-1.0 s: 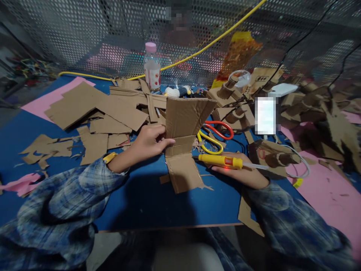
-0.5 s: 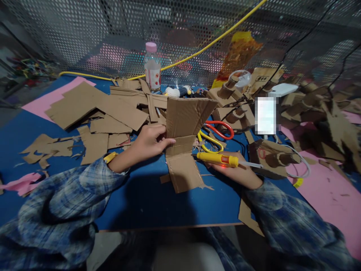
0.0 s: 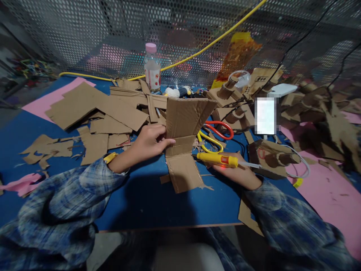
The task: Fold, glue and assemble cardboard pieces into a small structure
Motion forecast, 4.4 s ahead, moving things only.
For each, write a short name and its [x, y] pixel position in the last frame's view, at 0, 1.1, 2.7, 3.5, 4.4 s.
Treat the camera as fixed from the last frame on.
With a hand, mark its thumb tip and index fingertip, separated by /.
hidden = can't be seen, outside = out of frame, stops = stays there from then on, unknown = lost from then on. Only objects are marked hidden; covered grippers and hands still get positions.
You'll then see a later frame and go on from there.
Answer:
large folded cardboard panel: [183, 143] [182, 143] [161, 139] [166, 143] [189, 151]
yellow hot glue gun: [217, 160] [223, 168] [201, 132] [210, 139] [218, 140]
left hand: [173, 140]/[163, 143] [174, 140]/[162, 144] [151, 137]/[142, 142] [155, 141]/[145, 147] [181, 148]/[173, 149]
right hand: [210, 163]/[208, 163] [215, 172]/[217, 175] [194, 139]/[196, 136] [218, 143]/[219, 131] [205, 157]/[202, 137]

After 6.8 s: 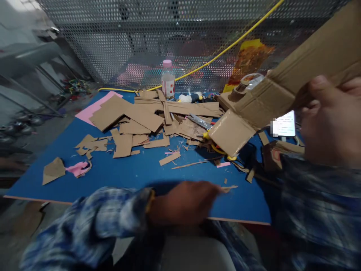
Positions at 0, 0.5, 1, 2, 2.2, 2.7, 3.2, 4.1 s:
L-shaped cardboard strip: hidden [167, 153] [164, 160] [191, 147] [191, 147] [192, 147] [190, 152] [188, 156]
left hand: [215, 202]/[221, 195] [167, 150]/[161, 148] [176, 145]/[170, 141] [195, 150]/[190, 152] [195, 150]/[191, 152] [195, 151]/[190, 153] [186, 159]/[183, 164] [188, 161]/[183, 165]

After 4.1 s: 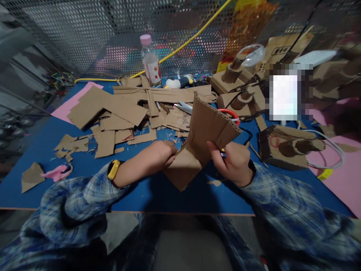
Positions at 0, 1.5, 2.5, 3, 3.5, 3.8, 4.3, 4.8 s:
L-shaped cardboard strip: [176, 151] [171, 151] [172, 152] [173, 152] [173, 152] [174, 153] [173, 148] [174, 143]
L-shaped cardboard strip: [145, 137] [147, 130] [189, 168] [192, 168] [194, 167] [196, 169] [195, 167] [187, 163]
left hand: [175, 157]/[171, 161] [148, 137]/[145, 134] [190, 169]/[189, 172] [192, 171]/[188, 174] [194, 171]/[189, 174] [194, 171]/[190, 175] [193, 173]/[190, 169] [174, 168]/[177, 167]
right hand: [210, 144]/[209, 144] [220, 135]/[221, 142] [216, 141]/[218, 148] [217, 143]/[217, 149] [217, 143]/[217, 150] [217, 143]/[217, 151] [215, 140]/[215, 146] [214, 139]/[215, 145]

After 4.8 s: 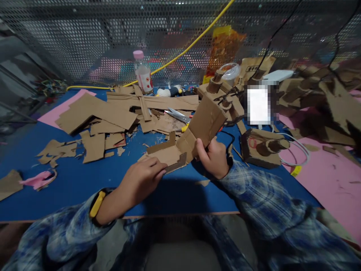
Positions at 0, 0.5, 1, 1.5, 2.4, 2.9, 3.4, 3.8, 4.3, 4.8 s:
L-shaped cardboard strip: [175, 164] [175, 164] [175, 165] [175, 165] [174, 165] [174, 166] [174, 166] [175, 165] [169, 169] [167, 170]
left hand: [163, 170]/[166, 169] [164, 170]/[166, 167] [163, 171]/[164, 170] [165, 171]/[163, 173] [160, 174]/[160, 172] [160, 174]/[161, 172] [162, 174]/[163, 172] [164, 176]/[163, 180] [148, 190]/[150, 185] [155, 202]/[162, 201]
right hand: [199, 141]/[200, 146] [199, 141]/[201, 147] [198, 141]/[200, 147] [198, 142]/[199, 146] [198, 141]/[199, 146] [198, 142]/[200, 148] [198, 142]/[200, 147] [198, 142]/[198, 144] [196, 143]/[196, 143] [195, 150]/[195, 147]

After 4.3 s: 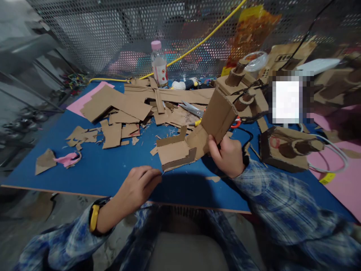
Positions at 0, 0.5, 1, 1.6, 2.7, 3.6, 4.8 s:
L-shaped cardboard strip: [180, 161] [179, 162] [179, 162] [175, 162] [180, 159] [188, 155] [190, 155]
left hand: [159, 178]/[161, 174] [165, 190]/[171, 190] [164, 172]/[167, 171] [163, 171]/[164, 175] [125, 147]/[133, 149] [187, 158]/[182, 160] [191, 158]/[185, 162]
right hand: [210, 137]/[210, 137] [209, 144]/[209, 141] [208, 144]/[208, 140] [207, 146]/[206, 138] [211, 140]/[211, 138] stops

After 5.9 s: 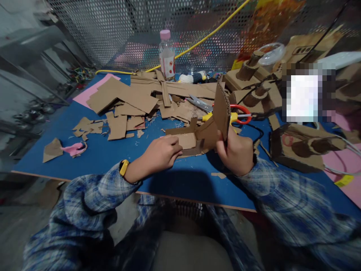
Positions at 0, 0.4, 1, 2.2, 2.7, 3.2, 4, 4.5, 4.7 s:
large folded cardboard panel: [209, 133] [210, 133] [210, 133] [207, 130] [208, 126] [210, 127] [210, 132] [199, 129] [199, 125]
L-shaped cardboard strip: [182, 129] [183, 129] [182, 129] [178, 128] [186, 146] [186, 148] [188, 151] [211, 156] [203, 155]
L-shaped cardboard strip: [191, 151] [190, 151] [190, 152] [185, 156] [215, 157] [215, 156] [216, 157] [226, 139] [222, 139]
left hand: [181, 152]/[178, 153] [181, 154]/[176, 157] [181, 155]/[177, 156] [177, 159]/[174, 160] [188, 140]/[186, 131] [198, 139]/[198, 131] [197, 139]/[199, 133] [195, 136]/[186, 140] [191, 128]/[182, 139]
right hand: [219, 136]/[216, 129] [220, 137]/[217, 126] [220, 136]/[217, 122] [219, 131]/[216, 128] [219, 115]/[215, 107] [210, 129]/[207, 122] [218, 143]/[213, 138] [220, 131]/[216, 118] [212, 141]/[215, 133]

